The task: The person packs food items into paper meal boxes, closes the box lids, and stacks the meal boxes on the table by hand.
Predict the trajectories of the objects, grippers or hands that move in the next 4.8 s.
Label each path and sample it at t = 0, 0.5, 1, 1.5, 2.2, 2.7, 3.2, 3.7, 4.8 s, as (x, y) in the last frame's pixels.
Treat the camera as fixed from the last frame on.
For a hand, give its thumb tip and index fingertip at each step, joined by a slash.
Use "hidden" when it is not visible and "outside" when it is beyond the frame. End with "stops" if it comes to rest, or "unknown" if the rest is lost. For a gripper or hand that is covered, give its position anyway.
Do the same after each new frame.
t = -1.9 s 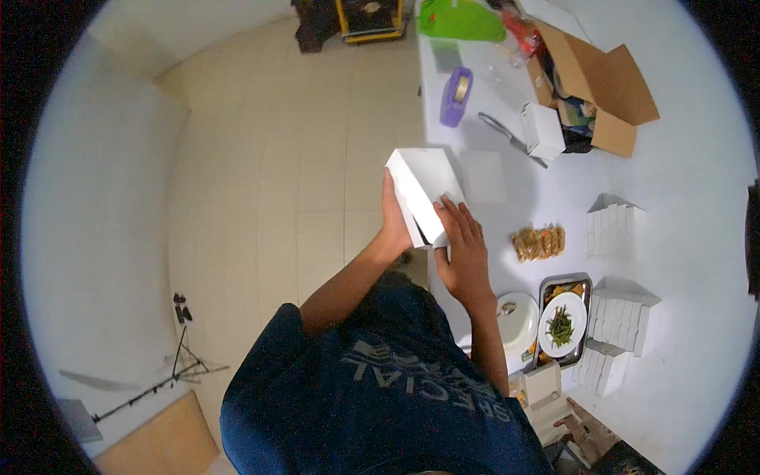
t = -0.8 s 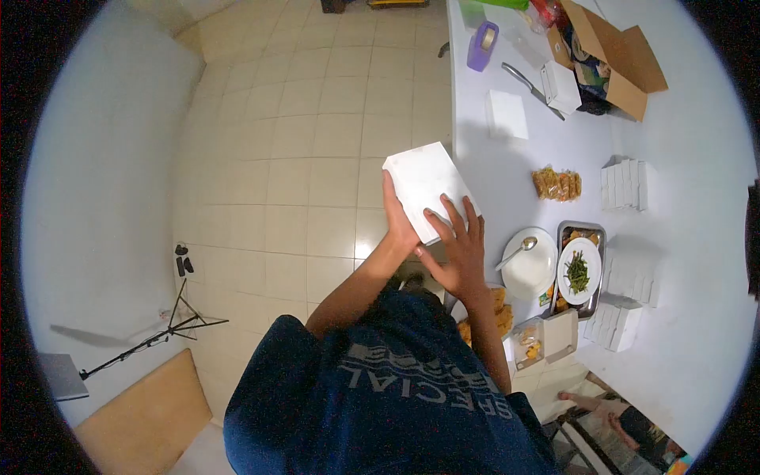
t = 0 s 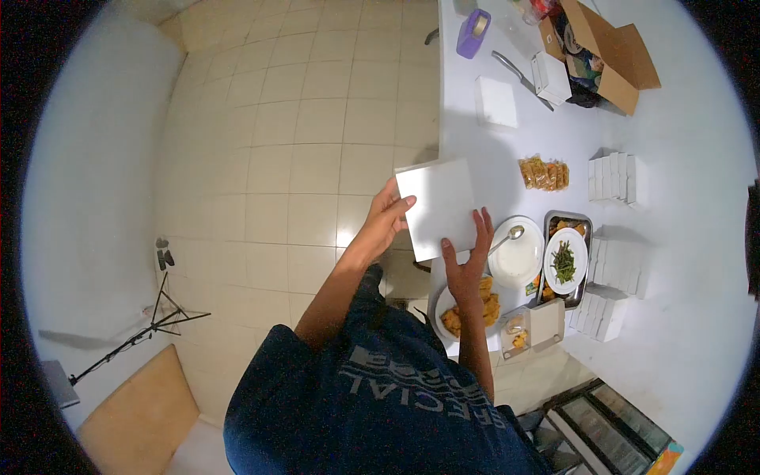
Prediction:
white paper meal box: (438, 209) (473, 304) (451, 311) (411, 257) (406, 140) (525, 46) (499, 41) (526, 59) (548, 60)
left hand: (413, 194)/(412, 173) (429, 237)/(418, 202) (415, 230)/(408, 197) (391, 202)/(376, 168) (388, 149)/(353, 120) (462, 84)/(445, 62) (414, 71)/(413, 61) (424, 70)/(421, 64) (454, 79)/(451, 71)
right hand: (448, 241)/(477, 212) (468, 265)/(482, 236) (461, 242)/(469, 215) (443, 196)/(470, 168) (433, 140)/(443, 117) (498, 91)/(491, 88) (507, 88)/(495, 89) (536, 96)/(530, 96) (481, 101)/(507, 84)

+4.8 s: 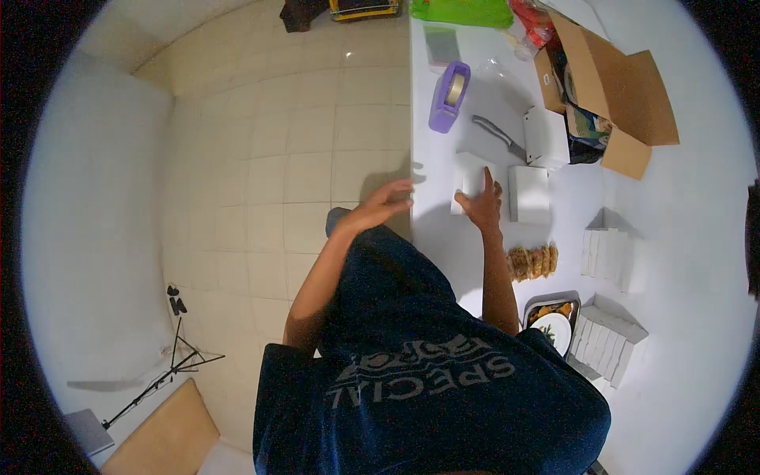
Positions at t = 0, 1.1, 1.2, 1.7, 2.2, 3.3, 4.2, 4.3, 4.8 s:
white paper meal box: (473, 183) (460, 150) (461, 151) (442, 150) (442, 149) (433, 135) (424, 134) (424, 134) (422, 126)
clear plastic bag of snacks: hidden (419, 133) (419, 133) (419, 133) (400, 141) (402, 120) (407, 111) (407, 109) (396, 122)
right hand: (454, 197)/(488, 169) (524, 169)/(520, 159) (536, 164)/(521, 155) (496, 181)/(492, 159) (409, 154)/(400, 128) (418, 132)/(417, 112) (440, 118)/(442, 95) (441, 118)/(446, 93) (412, 137)/(404, 123)

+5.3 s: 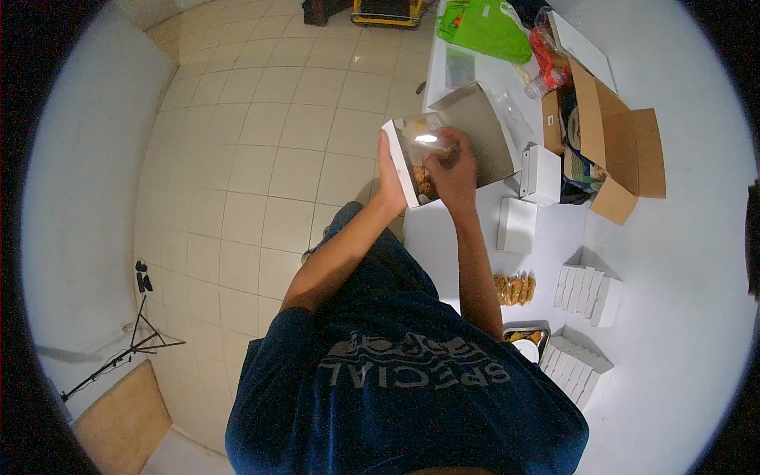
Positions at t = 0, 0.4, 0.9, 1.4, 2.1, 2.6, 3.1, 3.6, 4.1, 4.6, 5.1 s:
white paper meal box: (442, 150) (442, 148) (442, 146) (436, 141) (435, 163) (431, 164) (420, 163) (427, 166) (424, 170) (408, 168) (397, 176)
clear plastic bag of snacks: (424, 140) (424, 143) (423, 164) (418, 174) (408, 193) (408, 193) (408, 193) (408, 193) (408, 193) (408, 193) hidden
plastic-wrapped fried snack: (500, 290) (500, 290) (500, 290) (496, 290) (492, 290) (489, 290) (481, 275) (407, 156) (392, 158) (380, 164) hidden
left hand: (378, 129)/(430, 126) (379, 129)/(433, 126) (376, 128)/(433, 122) (371, 129)/(424, 121) (372, 145)/(421, 140) (368, 146)/(421, 139) (359, 147)/(411, 136) (361, 152)/(406, 138) (357, 154)/(407, 142) (352, 152)/(405, 140) (360, 147)/(410, 138)
right hand: (430, 153)/(442, 133) (436, 148)/(443, 129) (439, 164)/(450, 158) (441, 192)/(443, 185) (484, 289)/(502, 280) (481, 289)/(499, 282) (478, 275)/(486, 266) (414, 172)/(412, 139) (395, 169)/(397, 150) (464, 200)/(526, 178) (403, 216)/(410, 170)

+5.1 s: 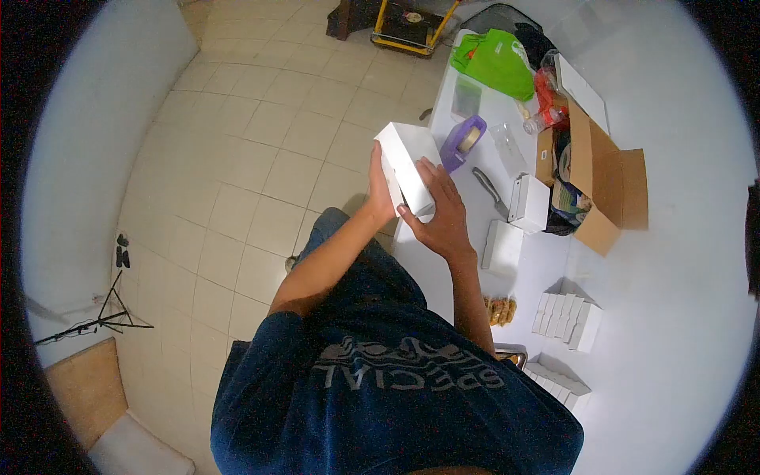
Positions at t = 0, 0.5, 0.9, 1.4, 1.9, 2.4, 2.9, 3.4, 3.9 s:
white paper meal box: (502, 247) (502, 247) (502, 247) (502, 247) (502, 247) (502, 247) (502, 247) (503, 245) (423, 219)
white paper meal box: (410, 166) (410, 171) (451, 220) (524, 259) (534, 288) (605, 312) (600, 318) (590, 327) (590, 327)
left hand: (374, 143)/(419, 143) (367, 146)/(418, 141) (438, 198)/(442, 197) (432, 210)/(435, 203) (424, 205)/(425, 199) (419, 204)/(423, 199) (420, 204)/(422, 198) (410, 191)/(412, 187) (427, 212)/(416, 195)
right hand: (406, 208)/(420, 165) (415, 195)/(430, 163) (467, 233)/(468, 225) (530, 275)/(536, 275) (541, 297)/(541, 295) (613, 332)/(613, 326) (606, 324)/(620, 338) (486, 252)/(518, 237) (414, 248)/(439, 205)

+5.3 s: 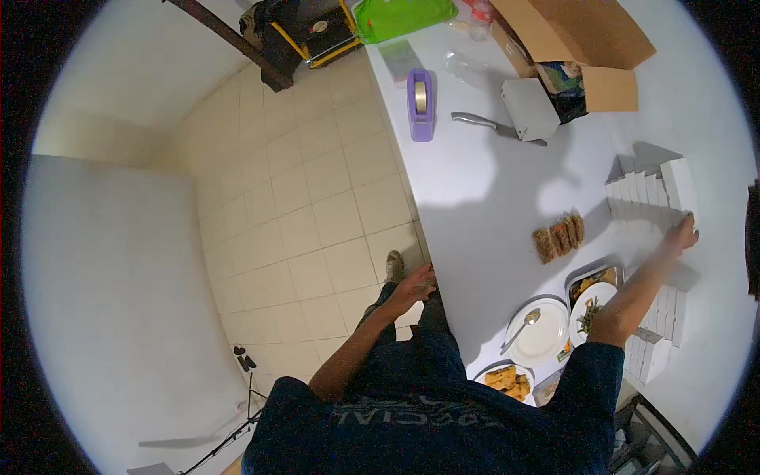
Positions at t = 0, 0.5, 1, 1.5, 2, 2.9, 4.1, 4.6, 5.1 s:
stack of white meal boxes: (660, 310) (660, 310) (660, 310) (660, 310) (660, 310) (660, 310) (657, 284) (653, 274) (654, 269)
white paper meal box: hidden hidden hidden hidden hidden (683, 301) (683, 301) (675, 288) (677, 280)
left hand: (432, 289)/(431, 266) (461, 277)/(460, 247) (438, 314)/(438, 290) (372, 386)/(371, 378) (382, 381)/(380, 369) (616, 327)/(620, 315) (660, 263)/(646, 262) (643, 250)/(632, 252) (646, 244)/(635, 245)
right hand: (692, 209)/(691, 225) (688, 208)/(692, 235) (656, 284)/(673, 293) (440, 398)/(440, 393) (457, 411)/(454, 408) (641, 317)/(649, 304) (646, 328)/(645, 317) (631, 326)/(634, 319) (629, 321)/(632, 315)

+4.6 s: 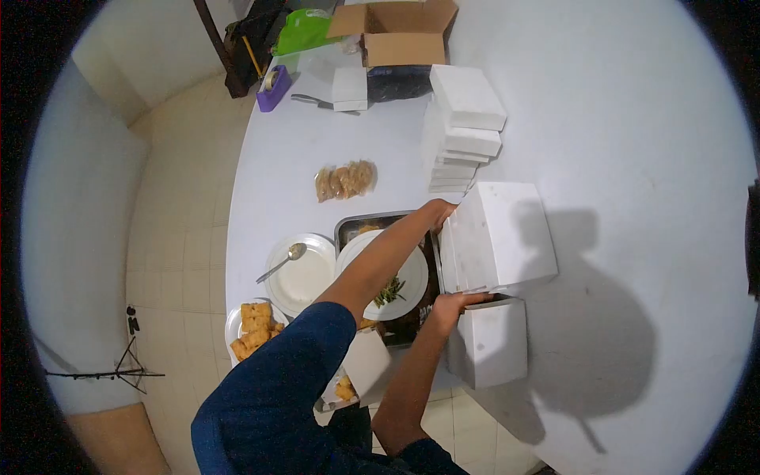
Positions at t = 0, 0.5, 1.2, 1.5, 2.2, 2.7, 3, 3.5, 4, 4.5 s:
stack of white meal boxes: (490, 239) (493, 233) (499, 209) (469, 197) (295, 166) (255, 142) (252, 127) (286, 103) (245, 84) (245, 84)
white paper meal box: (515, 234) (522, 228) (533, 196) (500, 179) (300, 135) (262, 117) (254, 105) (286, 91) (263, 76) (243, 62)
left hand: (474, 211)/(471, 227) (476, 201)/(472, 217) (470, 178)/(467, 196) (437, 171)/(439, 191) (270, 151)/(299, 173) (241, 136)/(264, 157) (227, 124)/(251, 138) (236, 103)/(257, 115) (216, 83)/(224, 86) (225, 63)/(225, 54)
right hand: (451, 303)/(460, 298) (453, 301)/(463, 297) (500, 267)/(498, 251) (485, 261)/(479, 241) (324, 212)/(325, 195) (255, 164)/(266, 157) (270, 144)/(283, 138) (310, 131)/(322, 123) (289, 54)/(297, 59) (250, 46)/(269, 42)

